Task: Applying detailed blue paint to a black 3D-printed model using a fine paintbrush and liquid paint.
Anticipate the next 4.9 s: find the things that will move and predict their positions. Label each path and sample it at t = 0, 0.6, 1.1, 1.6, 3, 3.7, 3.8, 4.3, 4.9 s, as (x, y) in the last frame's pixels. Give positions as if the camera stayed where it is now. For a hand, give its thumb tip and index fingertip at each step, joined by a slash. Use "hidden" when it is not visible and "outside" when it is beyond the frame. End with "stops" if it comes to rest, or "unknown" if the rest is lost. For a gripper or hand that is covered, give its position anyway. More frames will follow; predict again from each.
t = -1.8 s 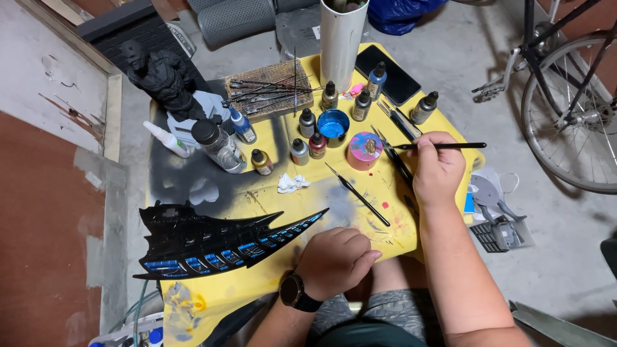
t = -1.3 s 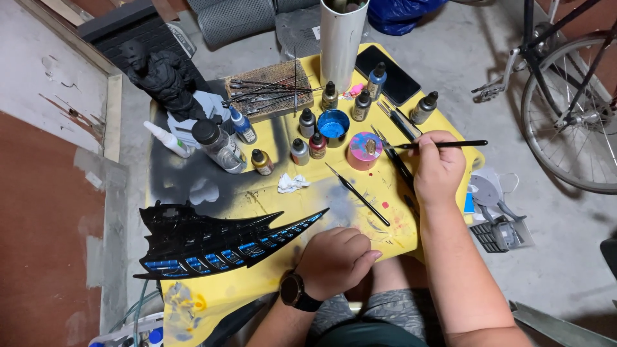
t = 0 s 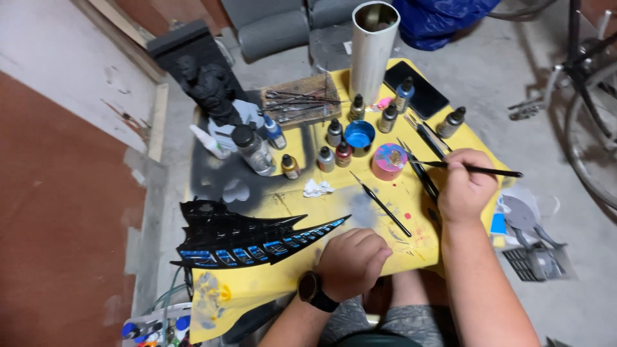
black-handled paintbrush: (463, 168) (482, 169) (457, 211) (472, 261) (476, 258) (468, 173) (463, 164) (447, 155) (450, 157)
gold paint bottle with orange label: (290, 169) (340, 193) (395, 220) (453, 272) (451, 274) (441, 178) (436, 169) (422, 163) (426, 163)
black bottle cap: (286, 159) (325, 187) (369, 218) hidden (416, 267) (388, 233) (389, 232) (389, 232) (397, 230)
left hand: (386, 249)/(379, 255) (306, 160)/(296, 150) (377, 225)/(376, 212) (448, 272)/(417, 271) (438, 269)/(399, 270) (406, 232)/(391, 227) (405, 232)/(392, 226) (405, 233)/(392, 227) (403, 230)/(401, 220)
right hand: (456, 163)/(450, 162) (469, 161)/(466, 152) (436, 234)/(425, 197) (447, 280)/(450, 257) (438, 282)/(454, 259) (431, 183)/(449, 169) (427, 176)/(444, 158) (418, 171)/(431, 157) (419, 172)/(435, 157)

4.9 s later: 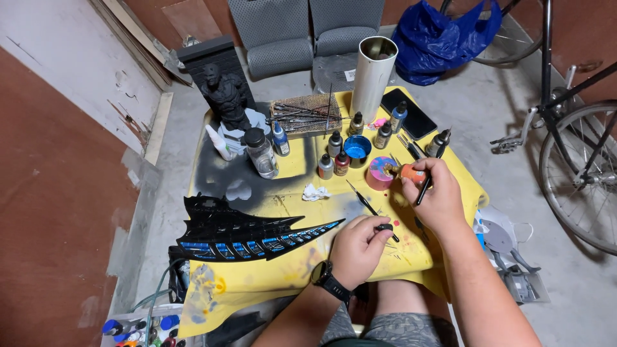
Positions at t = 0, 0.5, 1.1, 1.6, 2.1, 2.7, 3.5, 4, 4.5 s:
black-handled paintbrush: (432, 170) (448, 193) (448, 233) (451, 251) (450, 259) (438, 266) (441, 164) (434, 164) (433, 165)
gold paint bottle with orange label: (412, 173) (424, 195) (419, 233) (418, 250) (423, 263) (413, 272) (312, 170) (303, 165) (303, 165)
black bottle cap: (384, 227) (379, 192) (393, 226) (394, 243) (398, 261) (383, 259) (327, 189) (301, 156) (301, 156)
left hand: (389, 228)/(388, 220) (380, 196)/(378, 185) (390, 213)/(384, 236) (391, 236)/(387, 244) (405, 275)/(402, 253) (383, 263)/(384, 255) (309, 165)/(303, 162) (324, 177)/(319, 164) (368, 247)/(367, 242)
right hand: (405, 182)/(419, 169) (414, 200)/(432, 190) (414, 248)/(427, 236) (411, 263)/(424, 260) (421, 270)/(435, 262) (405, 288)/(413, 264) (428, 163)/(429, 155) (431, 158)/(423, 164) (430, 159)/(426, 164)

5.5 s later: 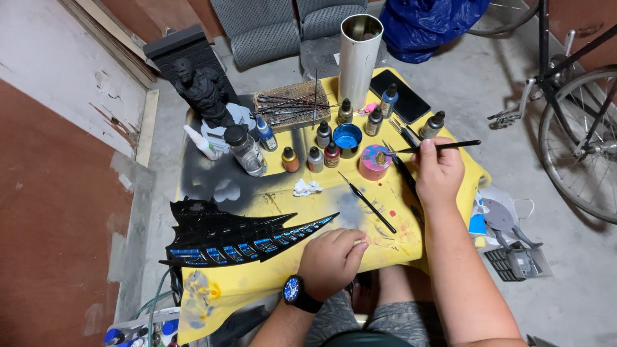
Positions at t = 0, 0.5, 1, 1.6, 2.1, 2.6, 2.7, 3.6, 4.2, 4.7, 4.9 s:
black-handled paintbrush: (432, 147) (434, 148) (434, 149) (437, 151) (431, 152) (430, 152) (432, 150) (439, 158) (396, 201) (381, 202) (383, 201)
crumpled white tissue: (308, 188) (308, 188) (308, 188) (308, 188) (308, 188) (308, 188) (308, 188) (308, 188) (329, 190) (337, 188) (337, 187)
left hand: (363, 244)/(362, 238) (363, 244)/(363, 238) (362, 244)/(363, 238) (362, 245)/(362, 238) (362, 245)/(363, 237) (361, 246)/(362, 238) (361, 246)/(363, 238) (298, 194)/(298, 185) (324, 196)/(318, 190) (331, 194)/(328, 188) (330, 194)/(328, 189)
right hand: (428, 141)/(425, 147) (431, 141)/(426, 147) (430, 142)/(426, 148) (433, 144)/(429, 151) (426, 146)/(422, 151) (424, 145)/(421, 151) (425, 144)/(422, 149) (431, 153)/(429, 155) (381, 197)/(382, 196) (370, 198)/(371, 197) (373, 196)/(374, 195)

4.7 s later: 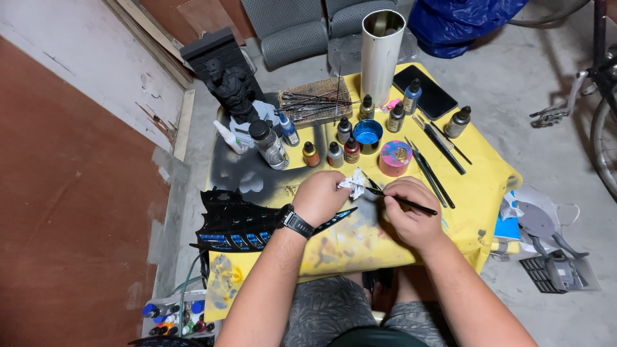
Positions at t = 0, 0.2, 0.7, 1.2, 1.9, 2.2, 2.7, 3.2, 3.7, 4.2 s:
crumpled white tissue: (353, 184) (353, 183) (350, 183) (352, 183) (356, 184) (359, 187) (362, 190) stops
left hand: (347, 189)/(344, 184) (346, 189)/(344, 185) (341, 188)/(336, 187) (342, 189)/(336, 189) (346, 188)/(340, 192) (345, 189)/(344, 194) (353, 192)/(358, 182) (353, 196)/(357, 184) (354, 195)/(356, 185) (357, 197)/(358, 190)
right hand: (384, 194)/(385, 193) (387, 192)/(388, 192) (382, 194)/(383, 192) (380, 195)/(380, 196) (395, 193)/(393, 195) (388, 193)/(389, 191) (388, 196)/(388, 196) (389, 201)/(389, 198) (394, 201)/(393, 197) (397, 201)/(395, 197)

